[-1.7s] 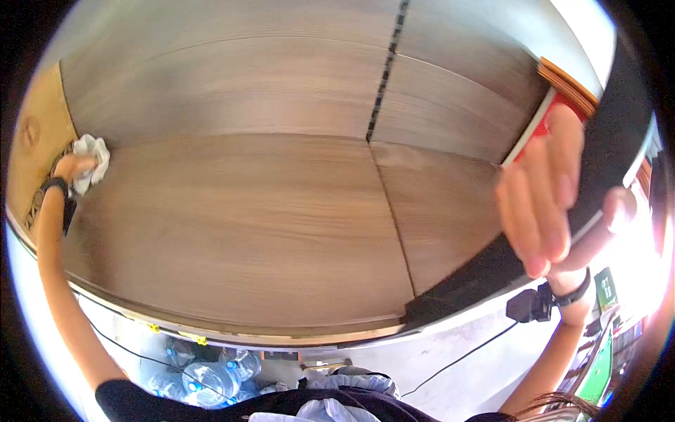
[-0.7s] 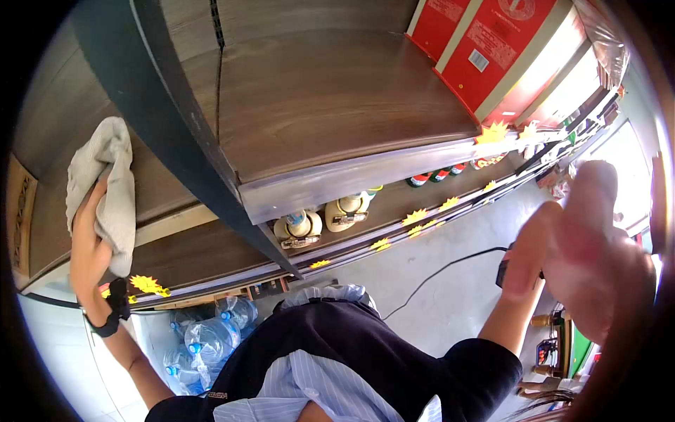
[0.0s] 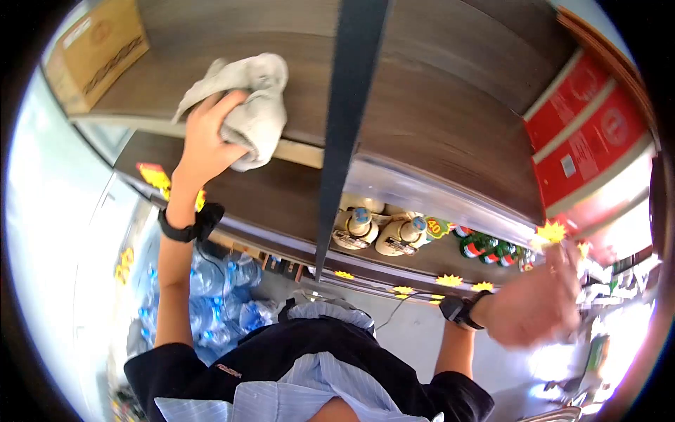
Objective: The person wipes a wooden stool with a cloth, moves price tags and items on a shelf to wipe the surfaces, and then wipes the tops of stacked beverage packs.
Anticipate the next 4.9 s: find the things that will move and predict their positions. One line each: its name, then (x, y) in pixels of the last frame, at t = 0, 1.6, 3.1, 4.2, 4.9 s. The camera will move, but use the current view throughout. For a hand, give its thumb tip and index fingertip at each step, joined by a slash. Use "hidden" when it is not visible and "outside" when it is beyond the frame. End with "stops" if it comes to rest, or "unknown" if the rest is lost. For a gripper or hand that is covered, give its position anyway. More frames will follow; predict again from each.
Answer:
light gray cleaning cloth: (249, 103) (270, 292) (297, 308) (362, 358) (358, 393)
left hand: (244, 136)/(245, 94) (275, 316)/(266, 308) (302, 320)/(298, 313) (360, 359)/(359, 355) (352, 401)/(349, 395)
right hand: (524, 334)/(548, 286) (384, 311)/(386, 308) (371, 325)/(369, 324) (367, 358)/(359, 350) (352, 391)/(346, 385)

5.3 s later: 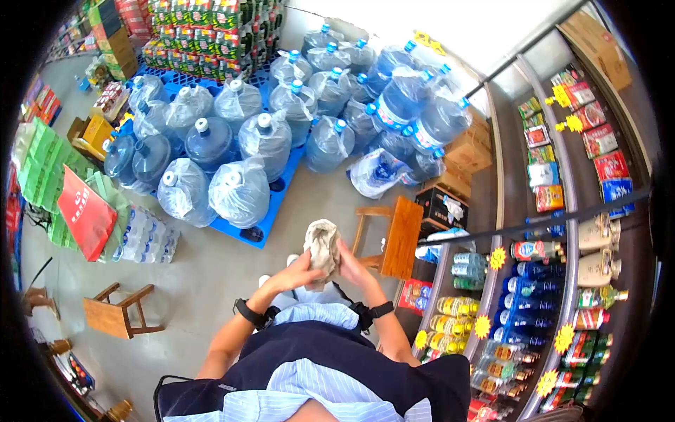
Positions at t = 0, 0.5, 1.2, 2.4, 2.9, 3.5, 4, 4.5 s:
light gray cleaning cloth: (322, 251) (291, 208) (265, 252) (237, 186) (239, 180) (240, 179) (269, 178) (263, 1)
left hand: (321, 267)/(321, 251) (227, 222)/(226, 206) (120, 215)/(103, 208) (122, 211)/(105, 212) (124, 215)/(106, 217) (118, 220)/(117, 230) (88, 195)/(91, 201) (158, 1)/outside
right hand: (335, 239)/(330, 233) (288, 208)/(287, 203) (262, 247)/(265, 248) (232, 182)/(246, 179) (235, 174)/(256, 176) (237, 175)/(251, 170) (267, 167)/(287, 178) (261, 1)/outside

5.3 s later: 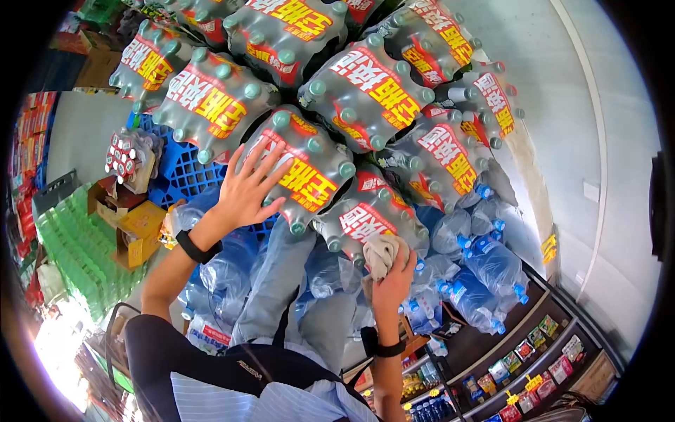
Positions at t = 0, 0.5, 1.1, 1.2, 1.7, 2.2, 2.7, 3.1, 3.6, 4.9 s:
light gray cleaning cloth: (382, 255) (379, 248) (380, 242) (379, 241) (337, 257) (375, 270) (364, 159) (342, 221) (469, 126) (511, 86)
left hand: (282, 195)/(289, 157) (282, 194)/(289, 157) (283, 195)/(293, 160) (283, 194)/(293, 159) (284, 192)/(291, 156) (280, 185)/(286, 149) (283, 190)/(287, 152) (283, 193)/(289, 155) (318, 173)/(300, 142) (330, 145)/(306, 125)
right hand: (379, 268)/(402, 241) (380, 259)/(402, 230) (378, 253)/(402, 229) (377, 255)/(401, 230) (335, 265)/(343, 241) (372, 273)/(378, 257) (353, 171)/(368, 151) (351, 238)/(335, 217) (463, 135)/(471, 117) (506, 80)/(521, 74)

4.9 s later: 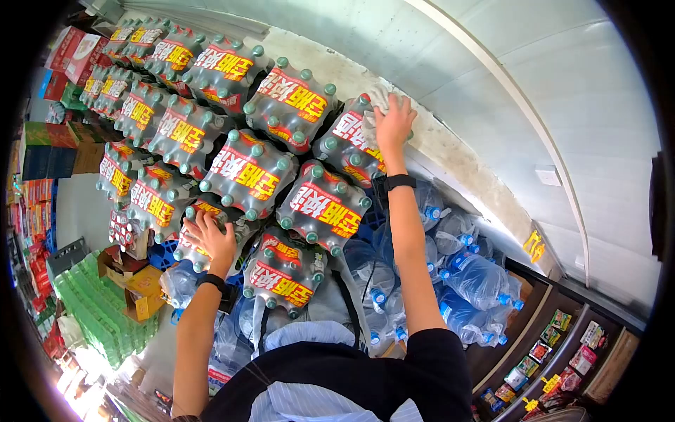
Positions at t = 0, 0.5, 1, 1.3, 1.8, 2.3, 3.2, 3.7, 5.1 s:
light gray cleaning cloth: (380, 114) (383, 133) (296, 154) (255, 130) (271, 95) (273, 87) (257, 109) (276, 89) (276, 115)
right hand: (372, 111)/(388, 96) (379, 132)/(396, 119) (301, 165)/(302, 140) (261, 137)/(250, 117) (272, 94)/(276, 75) (273, 85)/(278, 65) (265, 109)/(255, 87) (262, 84)/(271, 66) (268, 109)/(257, 93)

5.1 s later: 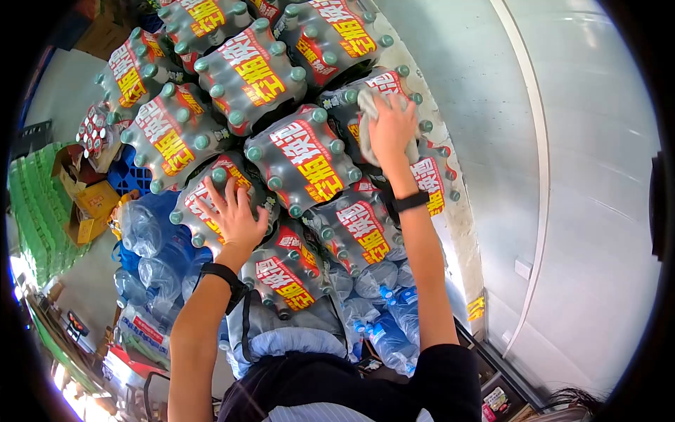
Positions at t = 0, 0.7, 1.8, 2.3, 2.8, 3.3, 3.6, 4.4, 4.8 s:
light gray cleaning cloth: (378, 124) (366, 110) (391, 117) (395, 117) (413, 98) (408, 104) (391, 113) (377, 106) (370, 105)
right hand: (371, 113)/(372, 90) (359, 113)/(356, 93) (387, 111)/(388, 87) (393, 104)/(396, 88) (398, 100)/(399, 83) (399, 94)/(398, 79) (385, 119)/(381, 101) (370, 98)/(366, 77) (364, 99)/(364, 77)

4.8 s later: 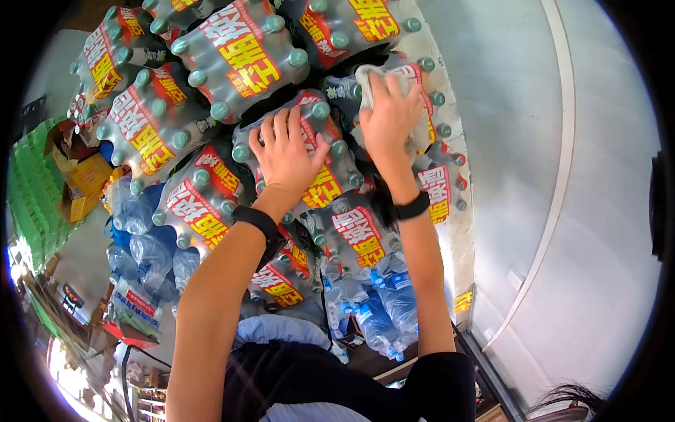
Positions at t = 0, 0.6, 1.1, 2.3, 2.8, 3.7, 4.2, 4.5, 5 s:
light gray cleaning cloth: (384, 103) (391, 96) (405, 213) (334, 333) (383, 308) (369, 194) (385, 145) (380, 139) (383, 103)
left hand: (318, 132)/(298, 104) (317, 130)/(297, 103) (320, 130)/(297, 104) (344, 339)/(334, 319) (397, 294)/(366, 263) (331, 157)/(321, 122) (320, 143)/(317, 113) stops
right hand: (378, 95)/(380, 69) (390, 91)/(387, 64) (467, 219)/(474, 182) (340, 329)/(348, 313) (472, 272)/(492, 257) (377, 148)/(405, 123) (397, 88)/(431, 66) (394, 76)/(423, 51) (432, 42)/(429, 51)

